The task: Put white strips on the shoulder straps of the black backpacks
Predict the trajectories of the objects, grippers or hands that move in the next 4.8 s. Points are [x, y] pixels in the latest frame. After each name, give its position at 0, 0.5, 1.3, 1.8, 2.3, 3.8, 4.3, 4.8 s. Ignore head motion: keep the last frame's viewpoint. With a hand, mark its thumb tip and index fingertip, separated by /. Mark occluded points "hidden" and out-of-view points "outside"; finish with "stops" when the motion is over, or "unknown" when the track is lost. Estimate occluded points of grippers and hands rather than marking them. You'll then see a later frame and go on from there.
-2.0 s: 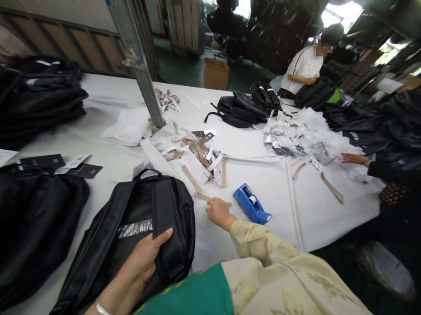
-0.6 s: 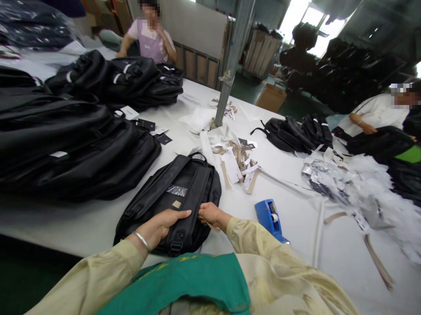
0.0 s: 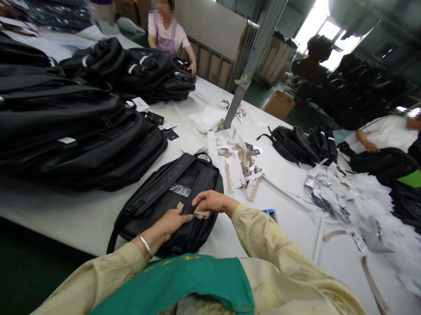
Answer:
white paper strip with brown back: [196, 212] [187, 208] [188, 210] [187, 211] hidden hidden hidden hidden
piece of clear tape: hidden hidden hidden hidden hidden [283, 242] [287, 257] [240, 244]
left hand: [195, 216]/[193, 217] [192, 212]/[192, 216] [187, 212]/[186, 218] stops
right hand: [196, 212]/[193, 208] [183, 208]/[184, 207] [181, 210]/[182, 204] [179, 206]/[178, 205] [180, 211]/[182, 212] [282, 245]/[278, 246] [288, 261]/[286, 261] [239, 244]/[238, 246]

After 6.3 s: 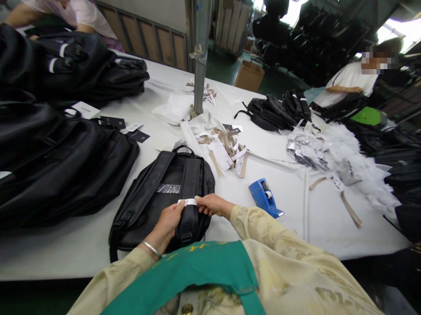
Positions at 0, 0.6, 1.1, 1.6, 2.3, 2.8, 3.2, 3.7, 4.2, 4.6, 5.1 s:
black backpack: [164, 198] [170, 203] [184, 200] [190, 200] [184, 196] [180, 197] [179, 197] [180, 198] [178, 198] [182, 197] [182, 195]
white paper strip with brown back: [188, 202] [204, 201] [219, 191] stops
left hand: [187, 201]/[188, 206] [133, 215]/[124, 211] [148, 198]/[151, 195] [162, 168]/[164, 170] [169, 167]/[171, 168] [166, 171]/[162, 172] [164, 167]/[160, 168] [164, 159]/[164, 160] [162, 158]/[159, 157] [161, 152]/[159, 150] [141, 193]/[143, 194]
right hand: [194, 200]/[201, 207] [211, 205]/[212, 211] [224, 205]/[225, 201] [152, 217]/[153, 210] [143, 216]/[153, 215] [153, 192]/[157, 196] [150, 192]/[166, 184] [150, 193]/[153, 189] [158, 186]/[159, 188] [160, 196]/[165, 200] [164, 203]/[166, 198]

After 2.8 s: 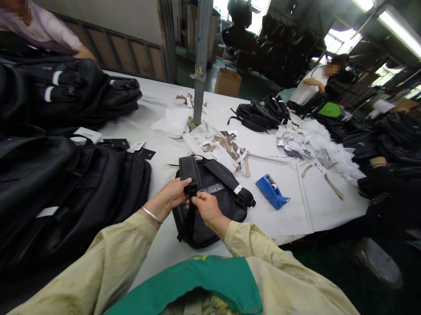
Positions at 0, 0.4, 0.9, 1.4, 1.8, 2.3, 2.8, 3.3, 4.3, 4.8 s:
left hand: [194, 180]/[191, 181] [192, 176]/[189, 178] [190, 169]/[191, 170] [190, 169]/[188, 169] [190, 163]/[187, 163] [180, 201]/[179, 203] [185, 226]/[184, 231] [196, 217]/[194, 220] unknown
right hand: [190, 199]/[193, 202] [187, 200]/[195, 191] [187, 200]/[187, 197] [190, 194]/[190, 196] [190, 203]/[194, 205] [191, 209]/[190, 205] [190, 213]/[187, 209] [197, 209]/[192, 205] [232, 212]/[232, 207] [212, 222]/[215, 216]

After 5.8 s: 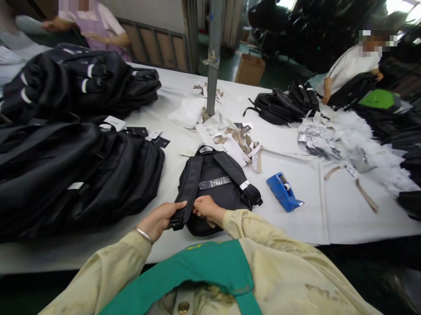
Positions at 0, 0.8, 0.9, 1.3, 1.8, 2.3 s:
white paper strip with brown back: [208, 220] [196, 206] [194, 206] [187, 201] [181, 199] [186, 202]
right hand: [192, 203]/[193, 208] [200, 207]/[201, 209] [199, 206]/[200, 207] [184, 198]/[183, 198] [180, 195]/[175, 196] [176, 201]/[173, 204]

